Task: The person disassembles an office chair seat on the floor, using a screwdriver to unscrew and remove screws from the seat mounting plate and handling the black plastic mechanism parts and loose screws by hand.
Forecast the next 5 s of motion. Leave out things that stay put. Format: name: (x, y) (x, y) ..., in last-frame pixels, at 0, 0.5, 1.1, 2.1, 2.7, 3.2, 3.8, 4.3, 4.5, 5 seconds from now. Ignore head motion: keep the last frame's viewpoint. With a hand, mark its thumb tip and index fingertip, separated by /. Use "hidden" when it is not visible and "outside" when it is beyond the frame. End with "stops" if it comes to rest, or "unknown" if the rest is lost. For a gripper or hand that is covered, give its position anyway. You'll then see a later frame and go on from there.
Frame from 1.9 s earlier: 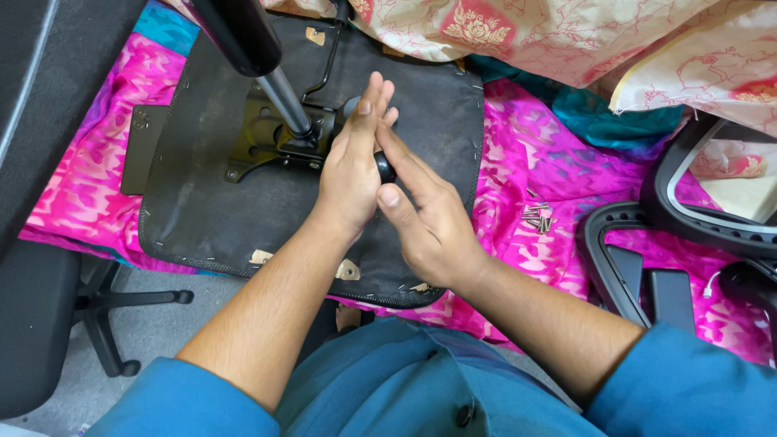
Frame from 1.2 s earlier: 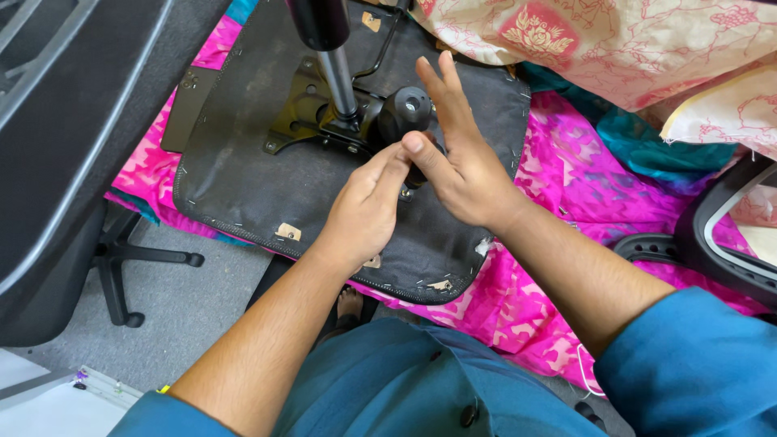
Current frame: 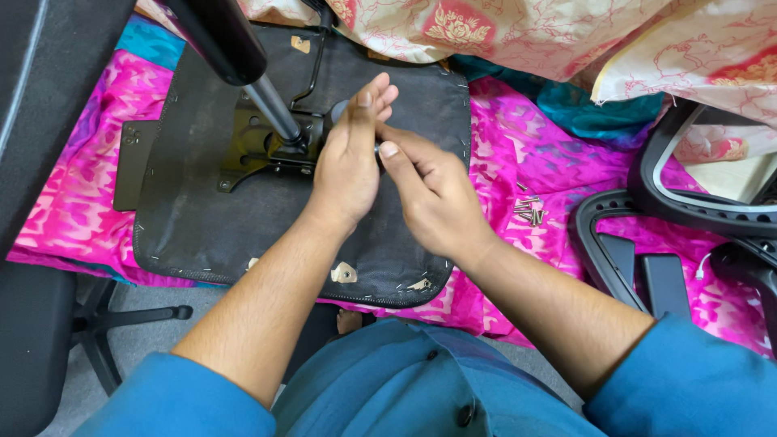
black and yellow screwdriver: (380, 158) (364, 155) (344, 150) hidden (353, 152) (354, 154) (359, 152) (353, 157) (361, 153) (371, 162)
left hand: (361, 95)/(385, 78) (310, 137)/(361, 94) (274, 117)/(330, 113) (356, 119)/(387, 89) (285, 119)/(352, 119) (335, 112)/(352, 96) (357, 138)/(372, 111) (381, 164)/(352, 150) (387, 156)/(361, 134) (391, 170)/(355, 111)
right hand: (386, 152)/(369, 129) (351, 129)/(384, 66) (347, 129)/(347, 106) (386, 120)/(406, 75) (341, 124)/(364, 106) (361, 127)/(366, 98) (376, 141)/(378, 126) (359, 140)/(349, 141) (372, 144)/(347, 135) (368, 204)/(353, 147)

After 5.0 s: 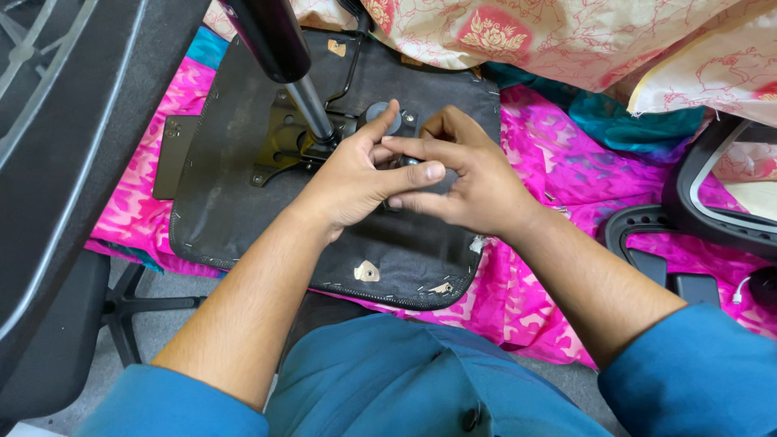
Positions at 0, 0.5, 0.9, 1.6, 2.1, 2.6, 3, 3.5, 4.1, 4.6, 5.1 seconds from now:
black and yellow screwdriver: (409, 165) (417, 168) (416, 178) (403, 178) (396, 178) (390, 172) (383, 183) (376, 174) (375, 173) (380, 176) (383, 183)
left hand: (432, 173)/(392, 114) (394, 59)/(413, 67) (401, 82)/(422, 70) (375, 127)/(403, 100) (359, 160)/(400, 146) (378, 189)/(387, 162) (386, 216)/(386, 207) (384, 223)/(386, 207) (387, 227)/(386, 206) (384, 228)/(386, 202) (386, 233)/(388, 204)
right hand: (404, 207)/(393, 149) (420, 184)/(412, 136) (419, 197)/(417, 161) (383, 198)/(404, 122) (394, 128)/(411, 68) (390, 156)/(386, 121) (405, 169)/(373, 146) (386, 166)/(363, 136) (379, 168)/(363, 134) (382, 167)/(368, 138) (371, 181)/(361, 154)

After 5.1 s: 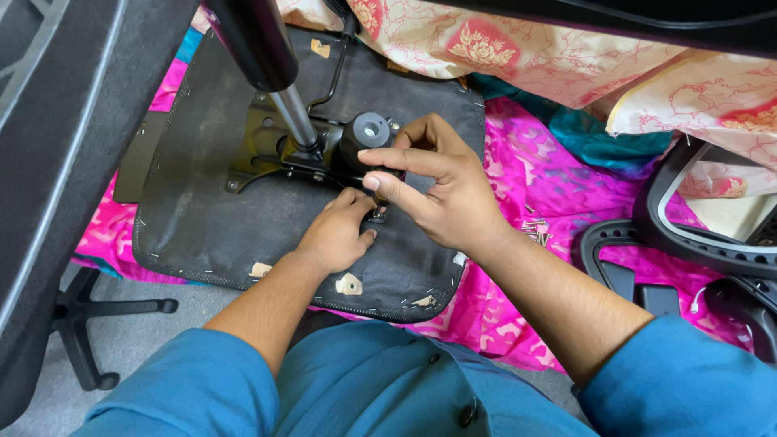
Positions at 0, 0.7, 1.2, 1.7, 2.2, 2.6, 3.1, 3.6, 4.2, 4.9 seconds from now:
black and yellow screwdriver: (384, 187) (382, 180) (380, 186) (375, 184) (382, 184) (381, 181) (382, 179) (385, 174) (397, 161) (398, 175)
left hand: (374, 235)/(376, 206) (376, 234)/(376, 210) (376, 232)/(381, 210) (376, 231)/(371, 210) (379, 218)/(373, 208) (378, 225)/(371, 198) (375, 221)/(378, 201) (358, 107)/(384, 145) (378, 133)/(384, 100) (359, 128)/(366, 115)
right hand: (371, 184)/(363, 156) (376, 167)/(362, 138) (395, 176)/(359, 155) (377, 173)/(353, 155) (367, 176)/(357, 145) (395, 171)/(363, 145) (378, 178)/(368, 138) (401, 170)/(388, 142) (407, 154)/(421, 101) (394, 146)/(414, 130)

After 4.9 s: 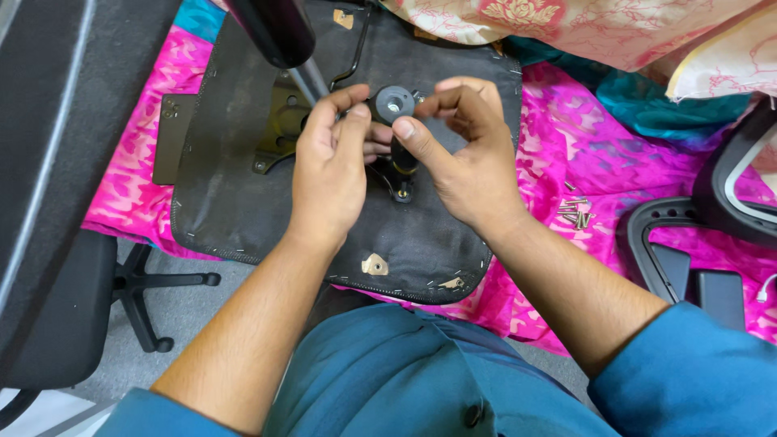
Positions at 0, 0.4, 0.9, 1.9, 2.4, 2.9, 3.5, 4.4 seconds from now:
black and yellow screwdriver: (404, 155) (406, 151) (406, 146) (399, 152) (400, 160) (418, 123) (399, 149) (395, 154)
left hand: (361, 108)/(371, 93) (389, 55)/(418, 51) (380, 126)/(392, 84) (326, 127)/(381, 142) (376, 63)/(411, 69) (399, 90)/(400, 51) (363, 127)/(400, 111) (381, 79)/(409, 87)
right hand: (396, 125)/(419, 107) (414, 120)/(411, 119) (385, 143)/(416, 73) (402, 138)/(406, 108) (409, 152)/(411, 128) (413, 129)/(429, 67) (398, 118)/(453, 38) (398, 141)/(402, 112)

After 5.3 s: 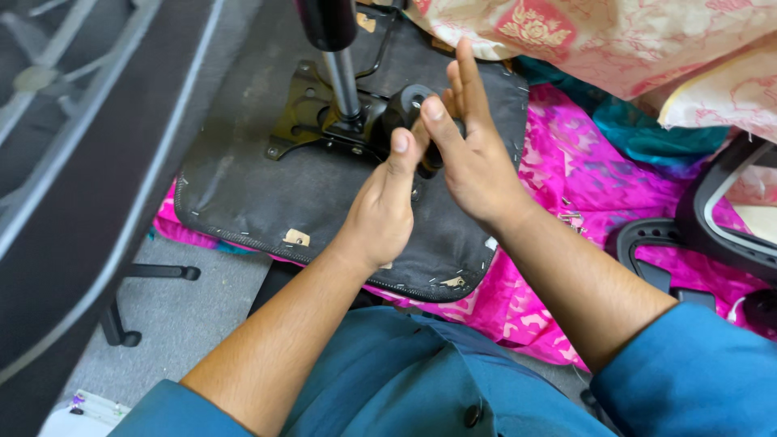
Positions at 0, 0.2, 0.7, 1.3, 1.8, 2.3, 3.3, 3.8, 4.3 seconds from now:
black and yellow screwdriver: (433, 155) (433, 150) (417, 147) (439, 153) (430, 158) (425, 149) (432, 140) (423, 154) (408, 156)
left hand: (402, 134)/(437, 106) (383, 141)/(426, 115) (368, 93)/(401, 79) (419, 95)/(429, 59) (374, 130)/(433, 110) (337, 103)/(405, 108) (403, 86)/(425, 59) (359, 120)/(440, 106) (391, 165)/(407, 145)
right hand: (428, 105)/(468, 41) (414, 125)/(465, 42) (416, 158)/(425, 91) (449, 160)/(450, 101) (416, 121)/(462, 47) (429, 120)/(447, 115) (439, 153)/(454, 96) (421, 115)/(455, 52) (412, 142)/(406, 104)

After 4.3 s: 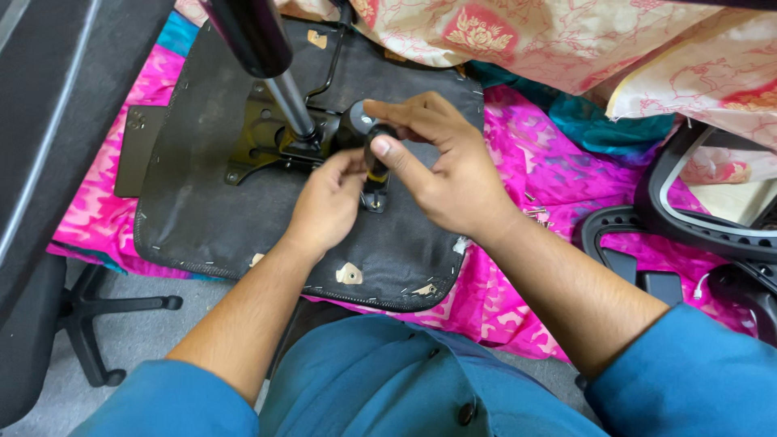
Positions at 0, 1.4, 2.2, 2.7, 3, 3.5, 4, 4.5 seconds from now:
black and yellow screwdriver: (378, 163) (372, 157) (445, 123) (431, 166) (434, 208) (511, 236) (525, 243) (563, 229)
small metal screw: (375, 203) (374, 204) (387, 189) (382, 168) (409, 171) (479, 203) (508, 229) (559, 214)
left hand: (364, 171)/(379, 150) (377, 218)/(371, 209) (390, 194)/(384, 192) (377, 175)/(383, 180) (403, 184)/(403, 182) (457, 216)/(454, 208) (489, 237)/(494, 221) (432, 199)/(432, 186)
right hand: (380, 149)/(371, 111) (379, 166)/(350, 108) (465, 81)/(484, 64) (474, 156)/(476, 164) (465, 218)/(441, 204) (491, 219)/(477, 231) (500, 237)/(496, 240) (542, 216)/(540, 218)

